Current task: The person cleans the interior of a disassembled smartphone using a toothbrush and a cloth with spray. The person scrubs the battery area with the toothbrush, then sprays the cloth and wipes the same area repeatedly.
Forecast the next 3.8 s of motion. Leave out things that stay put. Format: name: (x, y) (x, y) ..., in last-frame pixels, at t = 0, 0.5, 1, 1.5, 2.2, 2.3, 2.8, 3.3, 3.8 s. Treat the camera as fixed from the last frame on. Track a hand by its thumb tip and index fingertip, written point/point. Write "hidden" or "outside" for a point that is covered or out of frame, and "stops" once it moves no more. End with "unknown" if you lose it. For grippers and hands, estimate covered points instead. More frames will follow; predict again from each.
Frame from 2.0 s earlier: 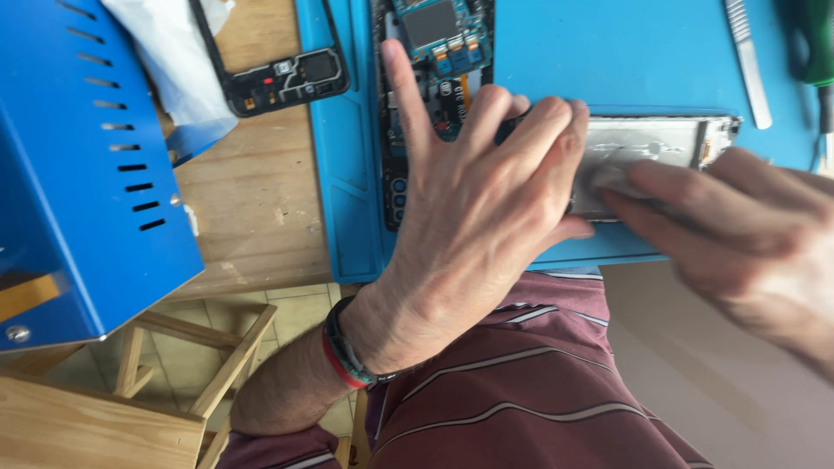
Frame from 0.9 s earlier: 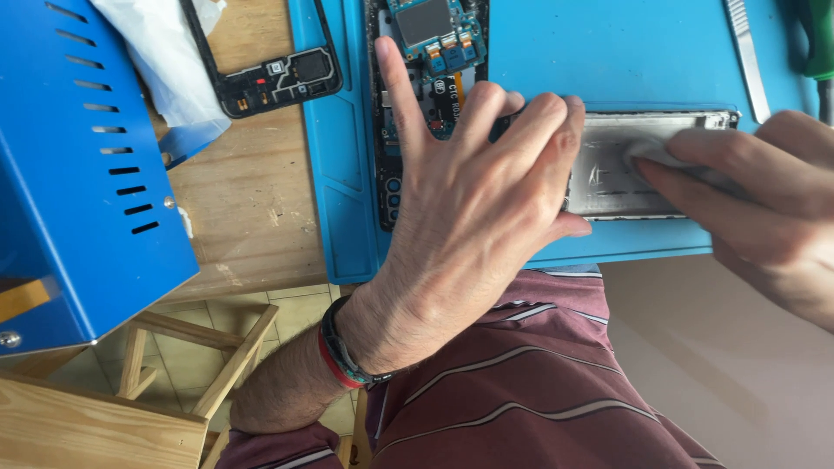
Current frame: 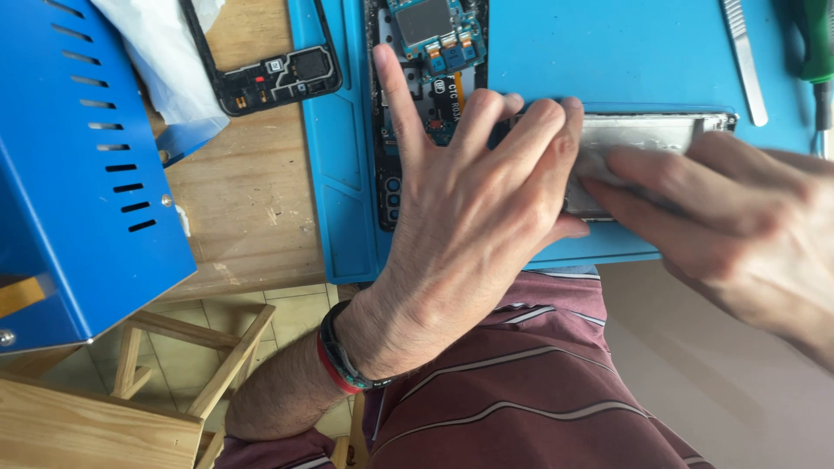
gray-white cleaning cloth: (597, 164) (602, 171) (606, 167) (603, 199) (623, 197) (651, 193) (639, 193) (621, 159) (648, 179)
right hand: (695, 171)/(603, 177) (707, 184)/(612, 179) (710, 177)/(615, 179) (692, 192)/(613, 203) (709, 185)/(622, 197) (716, 191)/(632, 194) (697, 193)/(630, 198) (673, 167)/(625, 166) (712, 184)/(635, 173)

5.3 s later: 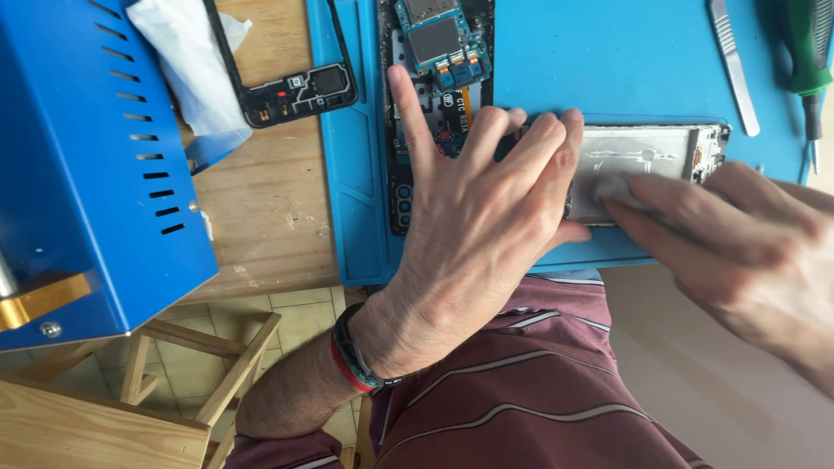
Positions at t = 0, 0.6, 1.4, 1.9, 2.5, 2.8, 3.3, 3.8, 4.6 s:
gray-white cleaning cloth: (615, 190) (629, 169) (626, 157) (766, 230) outside outside outside outside outside
left hand: (581, 243)/(569, 110) (579, 239)/(563, 116) (573, 249)/(570, 114) (586, 240)/(607, 79) outside outside/(824, 258) outside outside outside
right hand: (694, 187)/(614, 189) (702, 167)/(628, 175) (670, 151)/(621, 161) (774, 227)/(717, 210) outside/(809, 256) outside outside outside outside

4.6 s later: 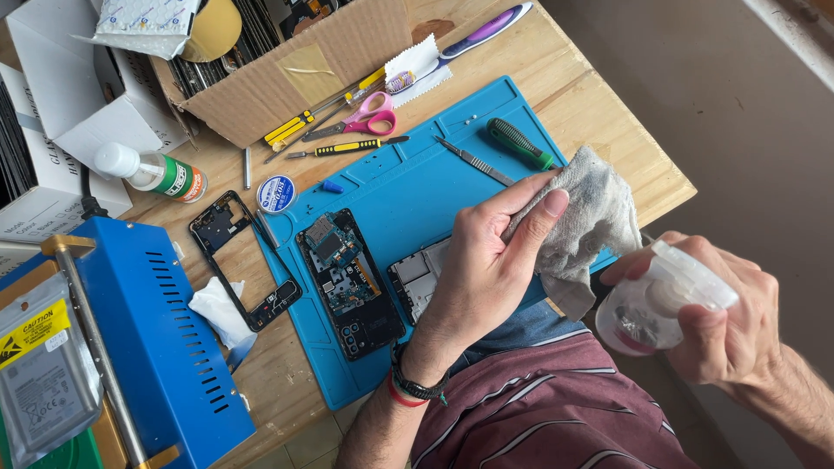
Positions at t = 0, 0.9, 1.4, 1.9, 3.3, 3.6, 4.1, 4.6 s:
gray-white cleaning cloth: (581, 224) (570, 246) (502, 270) (507, 272) (577, 410) (676, 277) (508, 250) (512, 260)
clear spray bottle with pink label: (658, 302) (705, 255) hidden hidden hidden hidden hidden hidden
left hand: (562, 203)/(570, 174) (548, 226)/(566, 203) (446, 232)/(475, 230) (471, 233)/(490, 238) (588, 386)/(626, 384) (522, 362)/(513, 314) (473, 278)/(428, 244) (422, 243)/(426, 268)
right hand: (700, 306)/(631, 272) (733, 228)/(679, 206) unknown

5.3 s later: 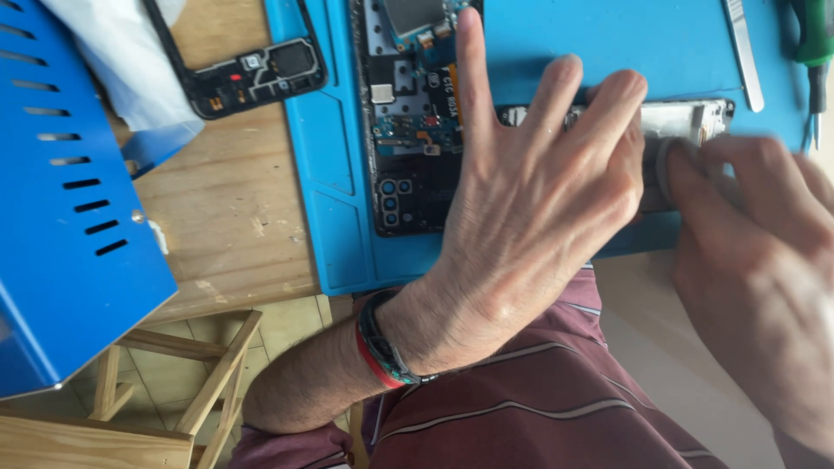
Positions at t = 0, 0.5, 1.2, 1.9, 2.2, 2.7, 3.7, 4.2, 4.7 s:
gray-white cleaning cloth: (670, 176) (663, 174) (664, 159) (649, 167) (646, 165) (639, 169) (671, 184) (627, 163) (621, 158)
left hand: (608, 112)/(591, 154) (610, 112)/(594, 148) (625, 114)/(606, 125) (620, 117)/(609, 122) (619, 119)/(605, 125) (602, 138)/(624, 101) (587, 234)/(606, 100) (588, 234)/(608, 99) (580, 180)/(612, 98)
right hand: (711, 180)/(670, 140) (722, 180)/(669, 148) (672, 172)/(657, 148) (697, 212)/(653, 173) (696, 191)/(644, 172) (663, 180)/(633, 175) (728, 189)/(654, 172) (646, 173)/(620, 159) (634, 161)/(636, 168)

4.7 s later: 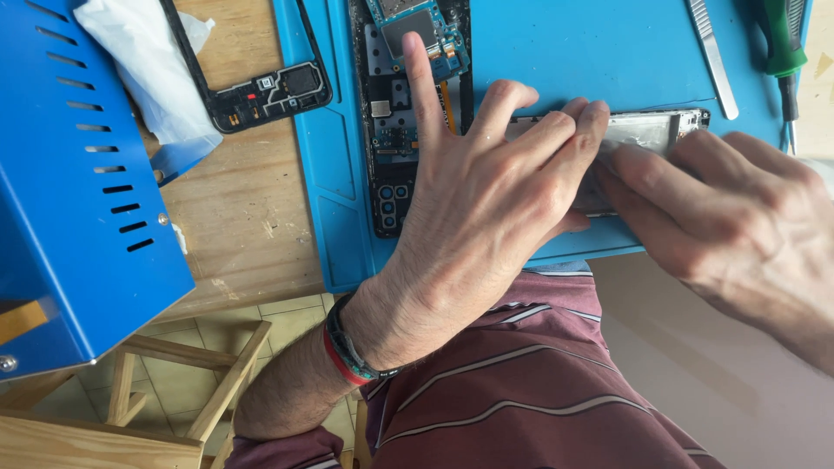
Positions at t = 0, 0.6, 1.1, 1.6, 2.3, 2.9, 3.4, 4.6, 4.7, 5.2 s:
gray-white cleaning cloth: (607, 159) (648, 192) (612, 178) (610, 172) (628, 185) (626, 203) (603, 200) (640, 206) (623, 207) (623, 205)
left hand: (568, 179)/(591, 103) (574, 216)/(593, 103) (567, 154)/(586, 104) (567, 166)/(587, 102) (574, 206)/(591, 103) (559, 173)/(595, 106) (567, 194)/(592, 105) (557, 187)/(590, 107) (574, 204)/(594, 104) (578, 202)/(593, 103)
right hand: (619, 162)/(622, 168) (672, 194)/(641, 181) (649, 175)/(623, 181) (651, 162)/(627, 172) (669, 186)/(619, 181) (650, 211)/(615, 203) (633, 207)/(607, 206) (658, 190)/(612, 183) (646, 193)/(603, 178) (639, 196)/(603, 186)

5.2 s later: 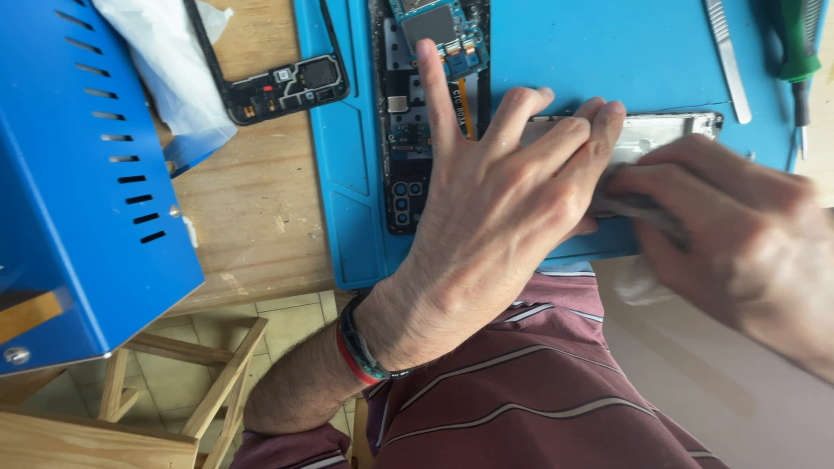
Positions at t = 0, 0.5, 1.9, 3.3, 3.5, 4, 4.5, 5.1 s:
gray-white cleaning cloth: (632, 206) (657, 207) (695, 194) outside outside outside outside outside
left hand: (587, 202)/(608, 102) (584, 220)/(607, 105) (583, 242)/(626, 104) outside outside outside outside outside
right hand: (648, 196)/(613, 186) (665, 189)/(625, 182) (724, 196)/(696, 175) outside outside outside outside outside

